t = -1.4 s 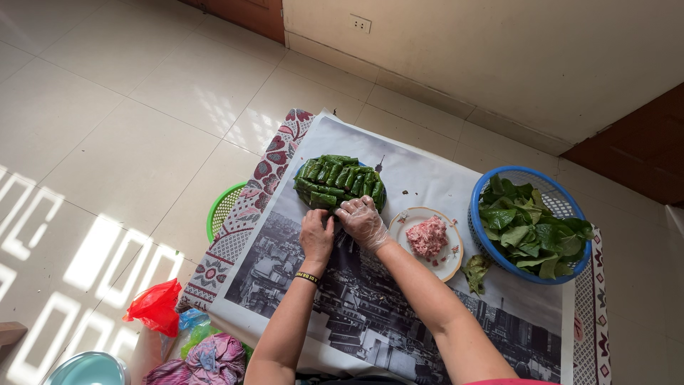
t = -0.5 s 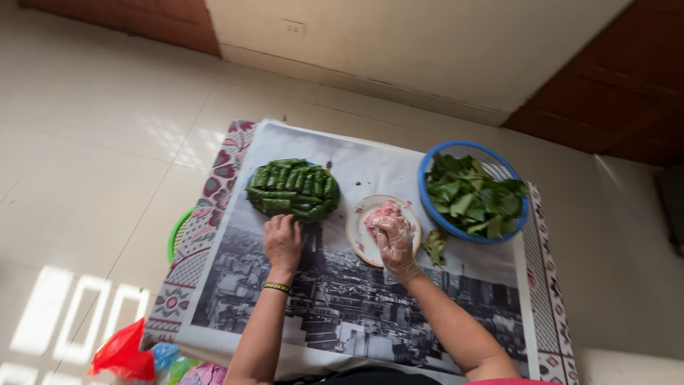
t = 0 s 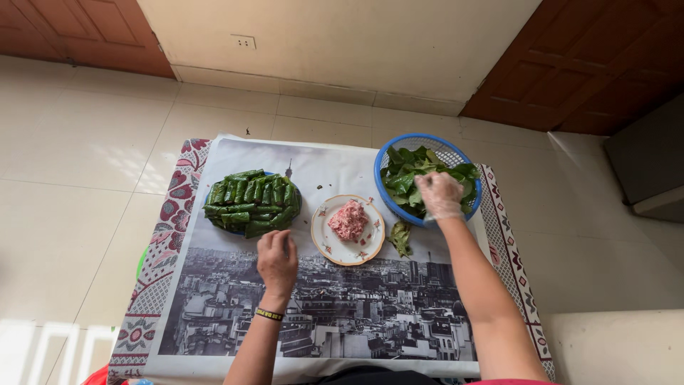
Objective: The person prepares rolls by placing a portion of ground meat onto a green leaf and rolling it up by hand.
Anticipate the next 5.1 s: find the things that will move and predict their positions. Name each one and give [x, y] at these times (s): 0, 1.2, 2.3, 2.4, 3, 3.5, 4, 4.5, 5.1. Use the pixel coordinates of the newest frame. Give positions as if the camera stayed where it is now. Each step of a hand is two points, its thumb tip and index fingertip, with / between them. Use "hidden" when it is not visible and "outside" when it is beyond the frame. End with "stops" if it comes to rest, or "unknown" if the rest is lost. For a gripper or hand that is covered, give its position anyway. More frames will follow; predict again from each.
green leaf wrapper: hidden [353, 242] [348, 240] [346, 241] [358, 244] [361, 244] [361, 236] [349, 226] [338, 232]
green leaf: hidden hidden [394, 184] [407, 174] [410, 225] [374, 242] [376, 236] hidden hidden
green leaf: hidden hidden hidden hidden hidden hidden hidden [417, 195] [373, 237]
left hand: [289, 237]/[286, 231] [352, 245]/[352, 234] [345, 242]/[347, 232] [342, 241]/[345, 232] [355, 242]/[359, 235] [365, 243]/[365, 242] [367, 238]/[365, 232] [354, 232]/[345, 225] [347, 225]/[351, 224]
right hand: [420, 178]/[424, 183] [415, 194]/[412, 191] [396, 185]/[392, 183] [412, 176]/[410, 176] [419, 214]/[414, 209] [376, 231]/[381, 236] [383, 223]/[385, 225] [412, 187]/[424, 177] [373, 241]/[374, 234]

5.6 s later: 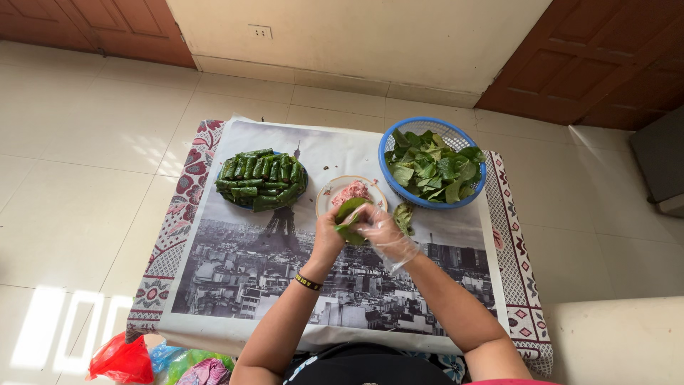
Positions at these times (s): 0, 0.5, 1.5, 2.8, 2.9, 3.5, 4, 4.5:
green leaf wrapper: [351, 219] [355, 210] [363, 211] [366, 227] [367, 227] [372, 235] [369, 232] [367, 224]
left hand: [355, 218]/[355, 207] [356, 219]/[359, 204] [349, 214]/[363, 207] [358, 221]/[366, 215] [357, 222]/[366, 213] [355, 237]/[370, 225] [362, 226]/[366, 224] [356, 221]/[360, 217]
right hand: [352, 228]/[349, 217] [358, 225]/[358, 211] [366, 204]/[372, 202] [376, 214]/[372, 212] [379, 213]/[375, 209] [376, 212]/[377, 214] [370, 216]/[369, 211] [379, 210]/[381, 213]

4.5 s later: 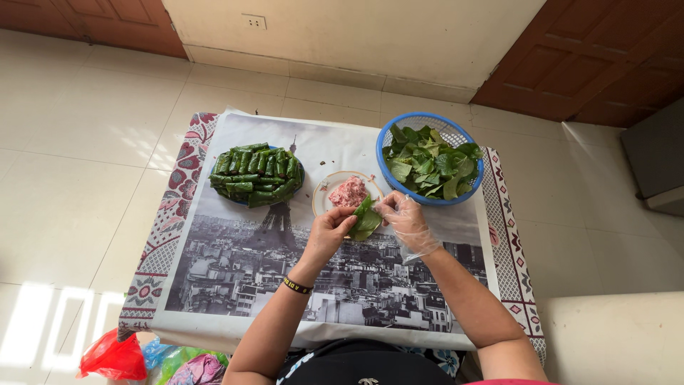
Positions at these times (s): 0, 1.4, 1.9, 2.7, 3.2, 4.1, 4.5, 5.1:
green leaf wrapper: [364, 220] [350, 214] [338, 221] [324, 216] [334, 218] [340, 227] stops
portion of ground meat: hidden hidden hidden [348, 192] [341, 195] [337, 210] stops
left hand: [354, 217]/[358, 213] [346, 216]/[345, 218] [333, 219]/[332, 220] [315, 210]/[317, 211] [329, 211]/[331, 207] [337, 218]/[344, 210] stops
right hand: [377, 206]/[379, 209] [350, 216]/[353, 201] [334, 236]/[334, 241] [348, 193]/[348, 185] [345, 202]/[343, 196] [337, 214]/[335, 204] [338, 209]/[337, 200] [342, 218]/[340, 200]

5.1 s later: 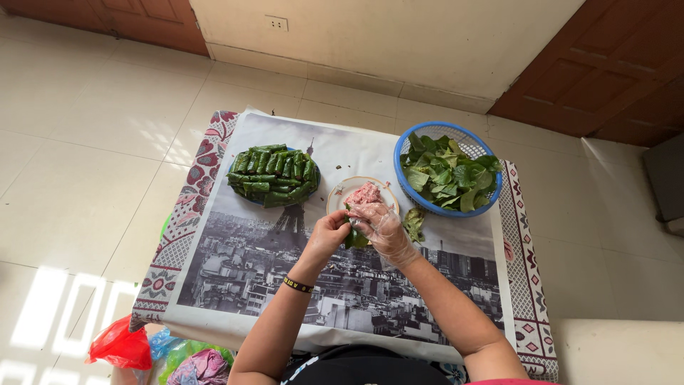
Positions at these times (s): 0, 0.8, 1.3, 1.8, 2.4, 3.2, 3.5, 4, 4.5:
green leaf wrapper: [356, 235] [354, 232] [346, 228] [351, 226] [358, 232] [360, 232] [355, 231] [361, 216] [361, 212]
left hand: [349, 223]/[356, 214] [350, 219]/[353, 213] [342, 213]/[344, 206] [346, 214]/[347, 208] [356, 218]/[358, 212] [356, 221]/[355, 212] [351, 222]/[348, 210] [349, 219]/[352, 212] [353, 217]/[354, 213]
right hand: [355, 224]/[354, 206] [360, 219]/[361, 209] [369, 194]/[367, 192] [371, 209]/[365, 204] [362, 216]/[358, 205] [359, 217]/[354, 210] [366, 229]/[352, 213] [362, 221]/[356, 210] [367, 220]/[371, 200]

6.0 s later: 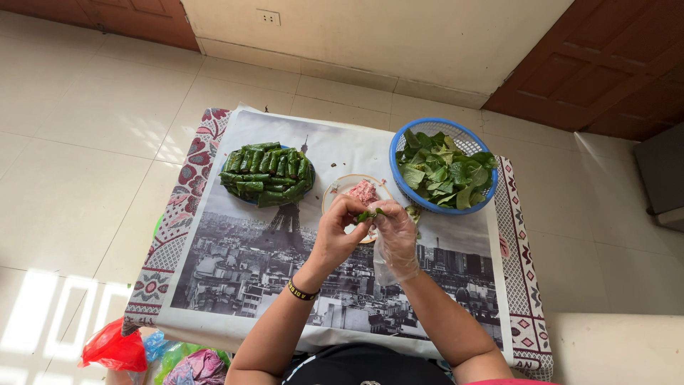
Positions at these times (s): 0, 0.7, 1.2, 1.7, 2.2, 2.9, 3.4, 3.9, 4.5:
green leaf wrapper: [368, 215] [363, 218] [366, 214] [336, 222] [282, 202] [255, 183] [261, 186] [253, 190] [253, 190]
left hand: [370, 220]/[364, 212] [367, 225]/[362, 212] [367, 221]/[357, 207] [344, 225]/[333, 215] [284, 212]/[278, 206] [270, 200]/[262, 190] [269, 201]/[261, 191] [303, 233]/[303, 219] [360, 276]/[367, 261]
right hand: [379, 218]/[378, 211] [378, 216]/[376, 210] [378, 214]/[376, 208] [359, 225]/[358, 220] [307, 207]/[305, 202] [281, 199]/[278, 194] [289, 191]/[288, 188] [416, 189]/[415, 185] [401, 186]/[396, 176]

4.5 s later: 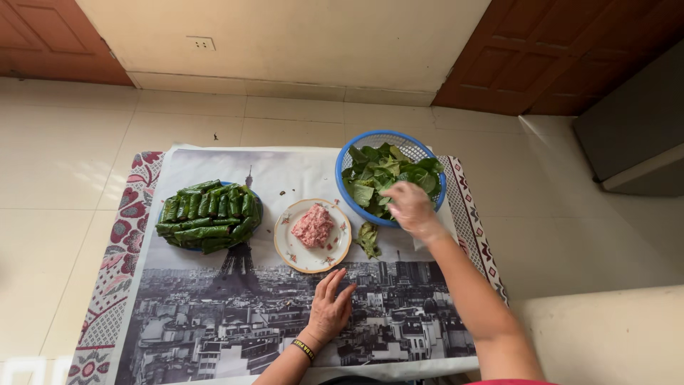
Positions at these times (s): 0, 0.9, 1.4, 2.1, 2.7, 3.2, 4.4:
small dark green leaf: [383, 199] [383, 225] [395, 158] hidden hidden hidden hidden
large green leaf: hidden hidden hidden [406, 190] [369, 253] [366, 270] [340, 272]
left hand: [347, 299]/[353, 284] [380, 224]/[378, 227] [373, 288]/[379, 271] [378, 271]/[375, 252] [352, 242]/[359, 250] [354, 259]/[358, 264] [329, 271]/[340, 271]
right hand: [389, 205]/[384, 195] [388, 224]/[385, 224] [403, 166]/[403, 163] [415, 191]/[418, 190] [388, 260]/[389, 250] [378, 251]/[382, 247] [350, 284]/[361, 268]

